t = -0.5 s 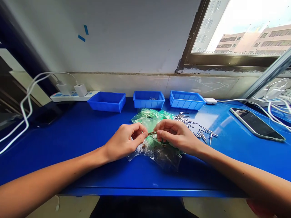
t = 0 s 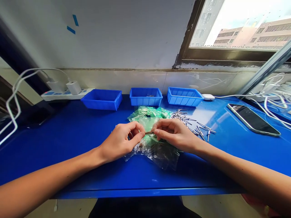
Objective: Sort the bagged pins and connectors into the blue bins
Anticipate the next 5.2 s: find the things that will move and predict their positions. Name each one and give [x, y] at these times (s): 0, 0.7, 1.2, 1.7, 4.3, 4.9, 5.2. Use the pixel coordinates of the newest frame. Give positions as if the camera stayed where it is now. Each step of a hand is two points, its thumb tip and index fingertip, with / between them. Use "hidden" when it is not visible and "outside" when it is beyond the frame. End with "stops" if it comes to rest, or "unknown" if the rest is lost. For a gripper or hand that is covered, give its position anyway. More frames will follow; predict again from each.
small metal pin in clear bag: [149, 133] [147, 131] [148, 132] [149, 134] [135, 121] [144, 125] [146, 127]
left hand: [146, 134]/[144, 138] [145, 132]/[142, 136] [146, 133]/[143, 137] [147, 136]/[143, 140] [136, 119]/[135, 119] [144, 128]/[144, 133] [145, 130]/[143, 138]
right hand: [153, 132]/[153, 137] [153, 136]/[152, 137] [152, 135]/[153, 139] [153, 138]/[152, 140] [186, 189]/[180, 177] [149, 132]/[147, 130] [150, 134]/[142, 124]

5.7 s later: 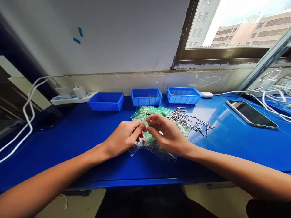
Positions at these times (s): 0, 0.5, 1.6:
left hand: [147, 127]/[144, 137] [148, 130]/[143, 141] [146, 134]/[138, 145]
right hand: [148, 129]/[146, 125] [151, 130]/[151, 135] [153, 140]/[149, 143]

